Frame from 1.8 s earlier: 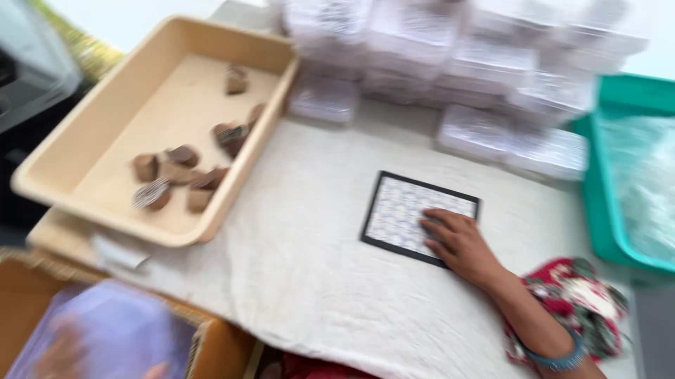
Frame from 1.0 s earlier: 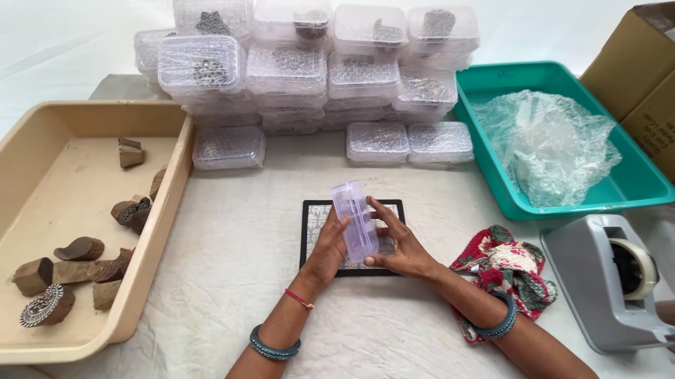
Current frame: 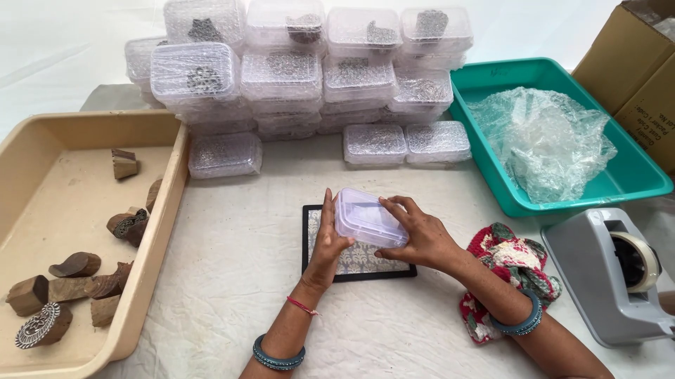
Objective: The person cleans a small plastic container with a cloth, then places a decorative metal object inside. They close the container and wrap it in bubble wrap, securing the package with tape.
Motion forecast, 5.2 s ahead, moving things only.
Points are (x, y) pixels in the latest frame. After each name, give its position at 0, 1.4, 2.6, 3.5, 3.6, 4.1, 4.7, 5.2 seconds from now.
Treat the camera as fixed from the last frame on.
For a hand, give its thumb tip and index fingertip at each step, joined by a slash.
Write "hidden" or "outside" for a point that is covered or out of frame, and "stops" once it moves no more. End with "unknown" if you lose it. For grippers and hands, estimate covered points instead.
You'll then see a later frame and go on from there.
clear lilac hinged plastic container: (370, 219) (363, 219) (355, 217) (341, 233) (338, 229) (330, 227) (329, 232) (343, 226)
red, green and white patterned cloth: (510, 274) (510, 274) (510, 274) (414, 230) (346, 247) (344, 262) (365, 252) (367, 248)
left hand: (351, 239)/(329, 189) (363, 230)/(333, 196) (355, 229)/(322, 190) (307, 210)/(340, 188) (308, 211)/(342, 191) (304, 206)/(333, 196) (295, 208)/(329, 188) (314, 215)/(334, 195)
right hand: (378, 258)/(382, 199) (379, 224)/(383, 206) (367, 193)/(373, 196) (420, 261)/(417, 243) (363, 271)/(357, 255) (348, 261)/(342, 248) (369, 214)/(372, 213) (357, 214)/(359, 208)

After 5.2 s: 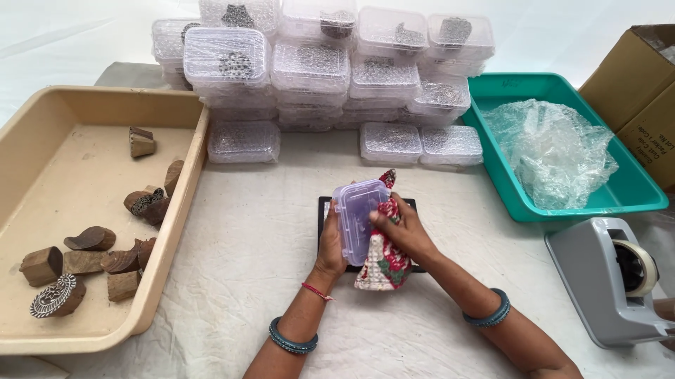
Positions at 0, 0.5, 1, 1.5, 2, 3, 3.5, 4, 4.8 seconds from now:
clear lilac hinged plastic container: (361, 220) (371, 223) (364, 225) (361, 209) (364, 205) (379, 199) (358, 196) (379, 226) (393, 221)
red, green and white patterned cloth: (386, 242) (404, 243) (391, 251) (393, 251) (389, 245) (399, 218) (396, 238) (483, 247) (483, 247)
left hand: (335, 206)/(353, 190) (360, 211)/(360, 197) (356, 210)/(354, 198) (336, 199)/(332, 195) (334, 202)/(338, 197) (363, 213)/(385, 218) (331, 200)/(337, 200) (342, 202)/(351, 203) (382, 254)/(346, 178)
right hand: (378, 209)/(377, 204) (382, 225)/(388, 210) (388, 217)/(387, 193) (391, 218)/(389, 210) (411, 209)/(399, 206) (401, 213)/(401, 189) (385, 245)/(400, 238) (398, 258)/(382, 197) (409, 233)/(401, 200)

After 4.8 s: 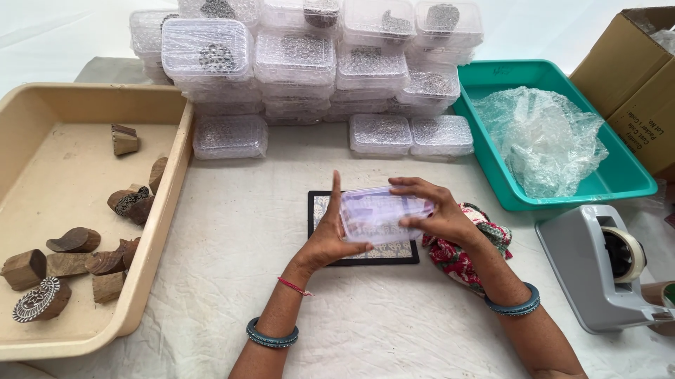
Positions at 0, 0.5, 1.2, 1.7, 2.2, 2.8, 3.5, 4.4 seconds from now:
clear lilac hinged plastic container: (384, 216) (395, 214) (359, 209) (372, 208) (363, 209) (353, 199) (357, 199) (350, 198)
red, green and white patterned cloth: (466, 244) (466, 244) (460, 240) (358, 189) (357, 199) (367, 226) (362, 231) (357, 262)
left hand: (373, 249)/(335, 172) (365, 230)/(349, 177) (323, 192)/(338, 202) (350, 207)/(354, 201) (344, 200)/(355, 189) (331, 199)/(344, 188) (337, 207)/(348, 195) (322, 197)/(339, 197)
right hand: (399, 228)/(391, 194) (421, 182)/(413, 198) (458, 250)/(461, 227) (361, 202)/(361, 179) (369, 213)/(360, 196) (373, 226)/(367, 202) (362, 226)/(374, 204) (359, 252)/(353, 231)

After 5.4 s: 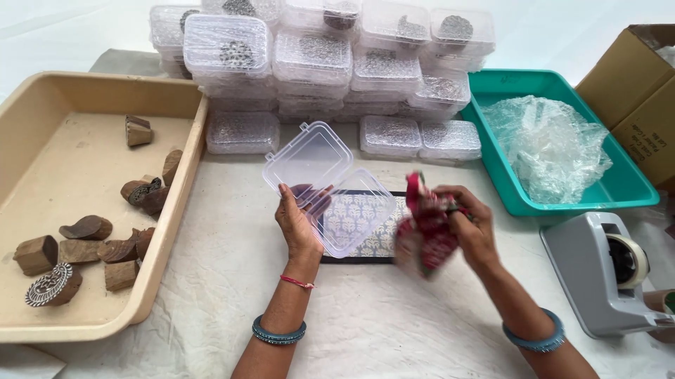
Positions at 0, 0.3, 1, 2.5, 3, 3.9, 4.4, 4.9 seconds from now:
clear lilac hinged plastic container: (331, 192) (360, 206) (365, 206) (353, 203) (358, 211) (372, 221) (371, 219) (364, 215)
red, green and white patterned cloth: (424, 227) (397, 231) (403, 240) (358, 238) (381, 277) (360, 216) (382, 225) (403, 232)
left hand: (283, 185)/(309, 188) (315, 189)/(338, 195) (327, 191)/(325, 171) (325, 196)/(339, 192) (332, 197)/(347, 195) (363, 216)/(356, 207) (355, 202)/(356, 208) (334, 194)/(346, 207)
right hand: (444, 223)/(425, 206) (413, 210)/(399, 191) (405, 226)/(401, 209) (358, 254)/(351, 240) (371, 264)/(374, 249) (353, 213)/(343, 196) (393, 220)/(392, 204) (420, 236)/(404, 219)

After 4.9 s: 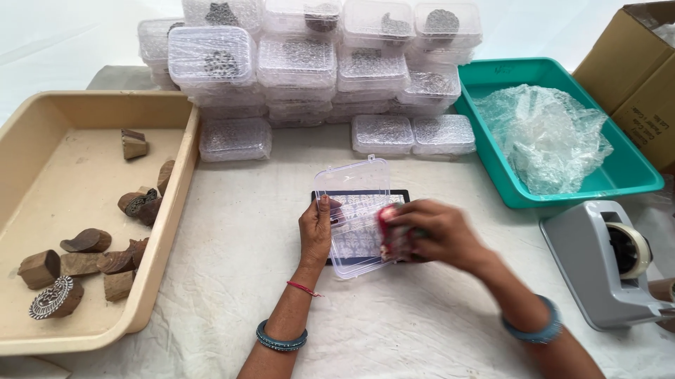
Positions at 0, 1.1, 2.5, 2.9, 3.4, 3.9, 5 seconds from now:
clear lilac hinged plastic container: (356, 217) (363, 199) (362, 199) (366, 196) (364, 192) (369, 191) (359, 196)
red, green and white patterned cloth: (399, 232) (508, 238) stops
carved paisley wooden printing block: (86, 241) (86, 241) (86, 241) (86, 241) (86, 241) (83, 241) (311, 202)
left hand: (325, 197)/(339, 209) (348, 214)/(331, 194) (366, 246)/(336, 196) (364, 241)/(331, 193) (328, 217)/(306, 178) (97, 238)/(78, 216) (301, 180)/(322, 178)
right hand: (412, 235)/(395, 219) (397, 211)/(398, 209) (396, 203)/(395, 207) (397, 203)/(397, 204) (387, 206)/(392, 199) (392, 198)/(399, 198) (393, 201)/(396, 198)

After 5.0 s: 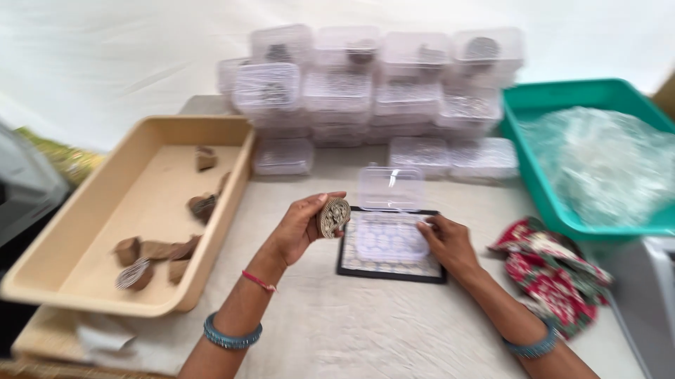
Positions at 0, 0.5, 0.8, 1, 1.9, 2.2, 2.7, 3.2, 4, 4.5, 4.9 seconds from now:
red, green and white patterned cloth: (551, 276) (551, 276) (546, 261) (534, 259) (450, 273) (435, 262) (436, 281) (438, 267) (436, 269) (437, 272) (434, 259)
carved paisley wooden printing block: (332, 217) (435, 274) (434, 278) (437, 288) (421, 272) (421, 274) (411, 264) (433, 271) (423, 273) (445, 285) (429, 263)
left hand: (323, 196)/(345, 197) (426, 254)/(448, 249) (425, 255)/(448, 254) (428, 262)/(450, 264) (406, 253)/(425, 250) (411, 254)/(426, 244) (394, 246)/(419, 239) (418, 267)/(425, 247) (434, 283)/(415, 250) (426, 271)/(421, 246) (427, 268)/(417, 259)
right hand: (421, 225)/(426, 224) (462, 232)/(469, 224) (535, 285)/(542, 257) (545, 281)/(545, 257) (459, 299)/(455, 266) (453, 280)/(453, 267) (439, 305)/(436, 274) (445, 288)/(443, 250) (440, 297)/(435, 265) (440, 297)/(447, 259) (441, 280)/(449, 249)

